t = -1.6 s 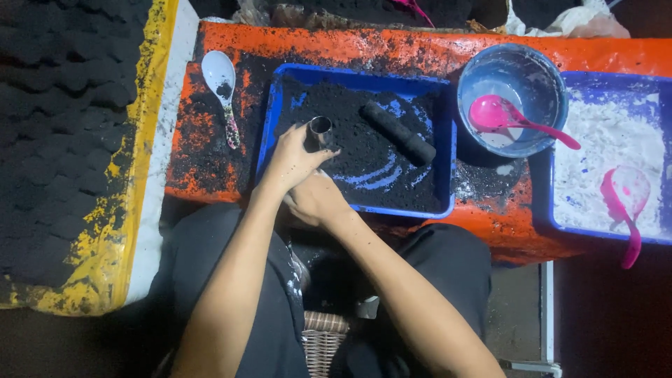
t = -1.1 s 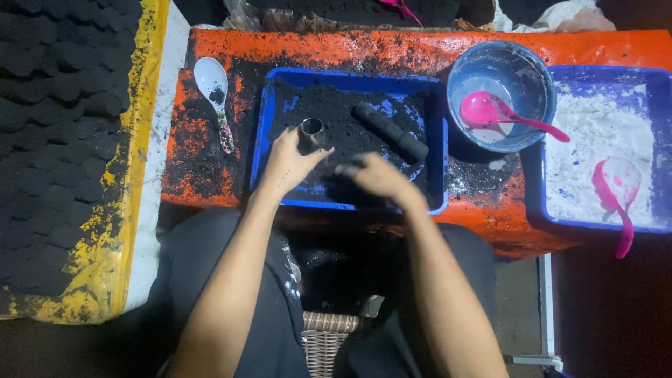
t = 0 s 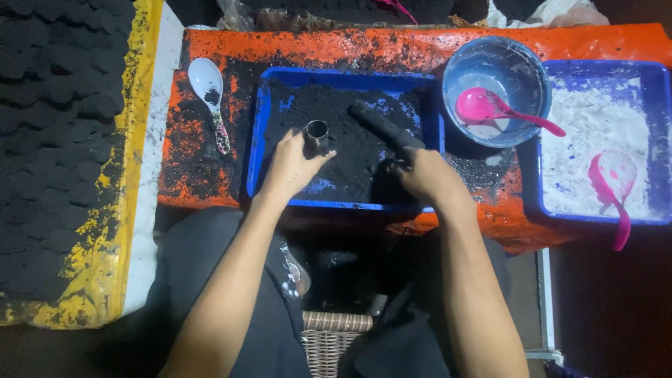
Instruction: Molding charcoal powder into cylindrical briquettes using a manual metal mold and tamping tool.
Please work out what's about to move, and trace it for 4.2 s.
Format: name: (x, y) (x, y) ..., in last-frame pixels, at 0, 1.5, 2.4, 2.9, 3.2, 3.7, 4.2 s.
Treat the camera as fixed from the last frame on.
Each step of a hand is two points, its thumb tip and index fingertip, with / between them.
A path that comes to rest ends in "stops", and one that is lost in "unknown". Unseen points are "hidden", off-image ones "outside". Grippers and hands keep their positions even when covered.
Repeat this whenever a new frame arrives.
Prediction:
right hand: (396, 175)/(402, 161) (403, 77)/(372, 82) (335, 173)/(324, 147) (349, 192)/(353, 173) (341, 184)/(346, 181) (348, 77)/(327, 78) (349, 116)/(356, 105)

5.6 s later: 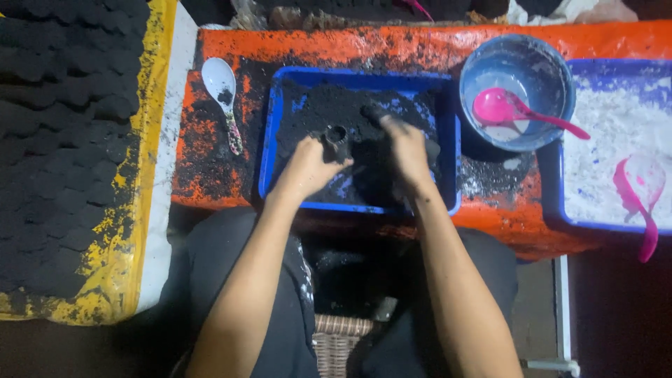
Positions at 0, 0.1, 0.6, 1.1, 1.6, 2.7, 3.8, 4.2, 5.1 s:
hollow metal cylinder mold: (336, 143) (341, 145) (346, 137) (340, 146) (346, 146) (347, 133) (357, 144) stops
left hand: (349, 165)/(340, 156) (352, 162)/(343, 152) (347, 160)/(342, 148) (351, 163)/(344, 154) (356, 154)/(347, 156) (367, 148)/(343, 144) (339, 162)/(348, 131) (340, 165)/(349, 132) (361, 161)/(351, 136)
right hand: (382, 116)/(382, 121) (401, 92)/(394, 94) (399, 88)/(378, 98) (398, 163)/(412, 128) (357, 134)/(368, 103) (378, 115)/(398, 95) (378, 158)/(362, 143) (374, 159)/(364, 148) (358, 195)/(357, 185)

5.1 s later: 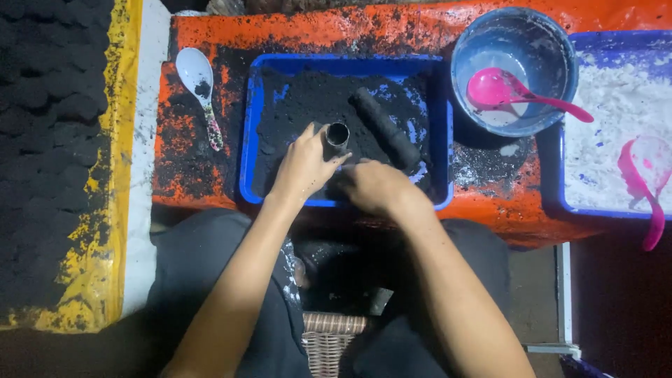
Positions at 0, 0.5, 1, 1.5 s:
left hand: (344, 156)/(333, 129) (343, 151)/(330, 134) (332, 154)/(328, 143) (347, 163)/(336, 152)
right hand: (342, 192)/(342, 181) (355, 156)/(355, 147) (340, 119)/(339, 96) (382, 149)/(402, 129)

